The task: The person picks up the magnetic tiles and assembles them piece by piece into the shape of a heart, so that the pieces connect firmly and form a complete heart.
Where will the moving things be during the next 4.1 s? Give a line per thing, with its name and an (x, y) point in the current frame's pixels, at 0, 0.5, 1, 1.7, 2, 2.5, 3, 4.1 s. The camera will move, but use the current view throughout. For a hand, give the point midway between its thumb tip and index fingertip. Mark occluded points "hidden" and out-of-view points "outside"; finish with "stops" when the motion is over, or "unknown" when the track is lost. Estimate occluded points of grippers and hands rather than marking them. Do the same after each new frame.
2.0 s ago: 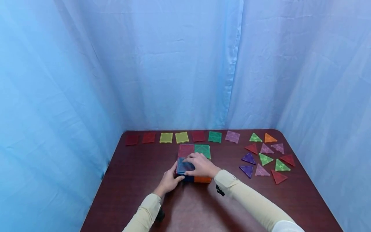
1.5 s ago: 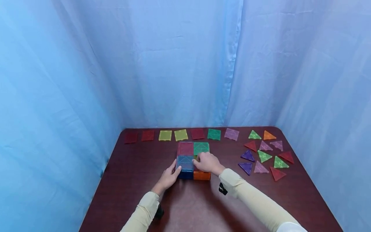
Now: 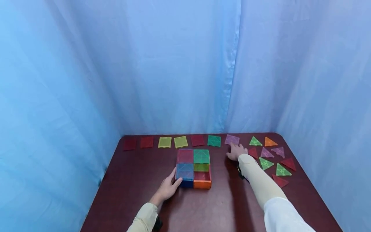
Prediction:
blue square tile: (185, 171) (185, 171) (185, 171) (185, 171) (185, 171) (185, 171) (185, 171) (164, 174)
pink square tile: (232, 140) (231, 146) (225, 153) (220, 151) (211, 156) (201, 171) (202, 172) (180, 172)
multicolored magnetic tile box: (194, 169) (194, 169) (194, 169) (194, 169) (194, 169) (194, 169) (194, 169) (172, 171)
left hand: (182, 171) (182, 171) (181, 170) (182, 171) (182, 171) (182, 171) (182, 171) (159, 167)
right hand: (232, 147) (230, 155) (226, 154) (220, 151) (210, 155) (201, 171) (201, 172) (189, 165)

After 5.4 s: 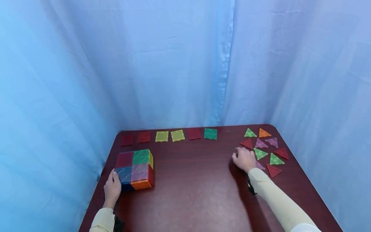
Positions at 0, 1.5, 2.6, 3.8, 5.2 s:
dark purple triangle tile: (237, 152) (197, 159) (195, 160) stops
dark purple triangle tile: (242, 166) (242, 166) (242, 166) (208, 156) (199, 157)
left hand: (118, 170) (121, 164) (197, 167) stops
right hand: (236, 151) (199, 164) (224, 158) (210, 160) (242, 148)

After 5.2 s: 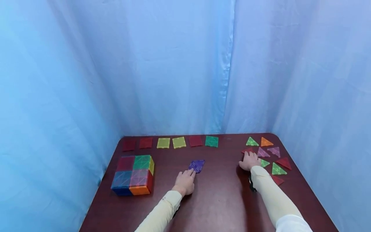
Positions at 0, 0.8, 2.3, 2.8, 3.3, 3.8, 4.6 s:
dark purple triangle tile: (194, 166) (194, 167) (190, 170) (188, 155) stops
dark purple triangle tile: (200, 164) (200, 164) (197, 166) (195, 153) stops
red triangle tile: (248, 151) (214, 163) (203, 170) (201, 153) stops
left hand: (197, 176) (197, 176) (191, 170) (189, 154) stops
right hand: (244, 156) (213, 172) (207, 169) (205, 154) (204, 153) (206, 153) (259, 163)

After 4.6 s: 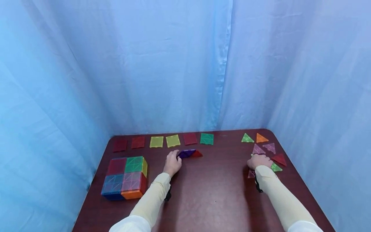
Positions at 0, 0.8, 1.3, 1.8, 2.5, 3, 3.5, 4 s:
light green triangle tile: (256, 158) (216, 161) (191, 171) (187, 170) stops
pink triangle tile: (252, 174) (252, 174) (252, 174) (252, 174) (255, 173) (231, 163) (219, 164) (202, 167)
left hand: (183, 153) (182, 159) (189, 175) stops
right hand: (255, 160) (221, 162) (197, 171) (194, 170) (241, 172) (229, 166) (223, 168) (207, 171)

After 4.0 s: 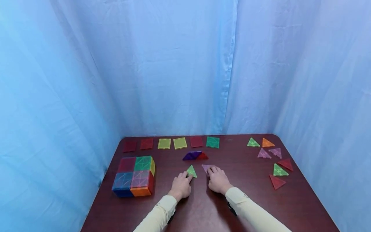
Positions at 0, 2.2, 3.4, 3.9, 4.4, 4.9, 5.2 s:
pink triangle tile: (207, 168) (198, 169) stops
red triangle tile: (277, 182) (272, 181) (210, 174) (204, 173) stops
right hand: (212, 173) (265, 183) (215, 174) (207, 173) (206, 172) stops

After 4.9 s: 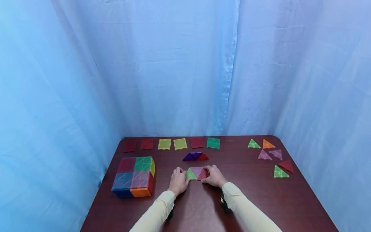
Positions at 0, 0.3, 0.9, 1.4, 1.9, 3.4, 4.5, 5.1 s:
light green triangle tile: (191, 175) (190, 175) (190, 170) (189, 170) (190, 166) stops
pink triangle tile: (197, 171) (197, 170) (196, 168) (196, 168) (197, 164) stops
red triangle tile: (203, 175) (204, 174) (203, 170) (203, 169) (204, 166) stops
light green triangle tile: (279, 173) (279, 173) (279, 173) (279, 173) (279, 173) (278, 172) (202, 179) (198, 179)
left hand: (190, 174) (191, 174) (189, 169) (188, 170) (189, 168) (189, 166) (195, 180) (199, 183)
right hand: (205, 174) (204, 172) (206, 167) (209, 168) (209, 165) (279, 177) (210, 183) (212, 179)

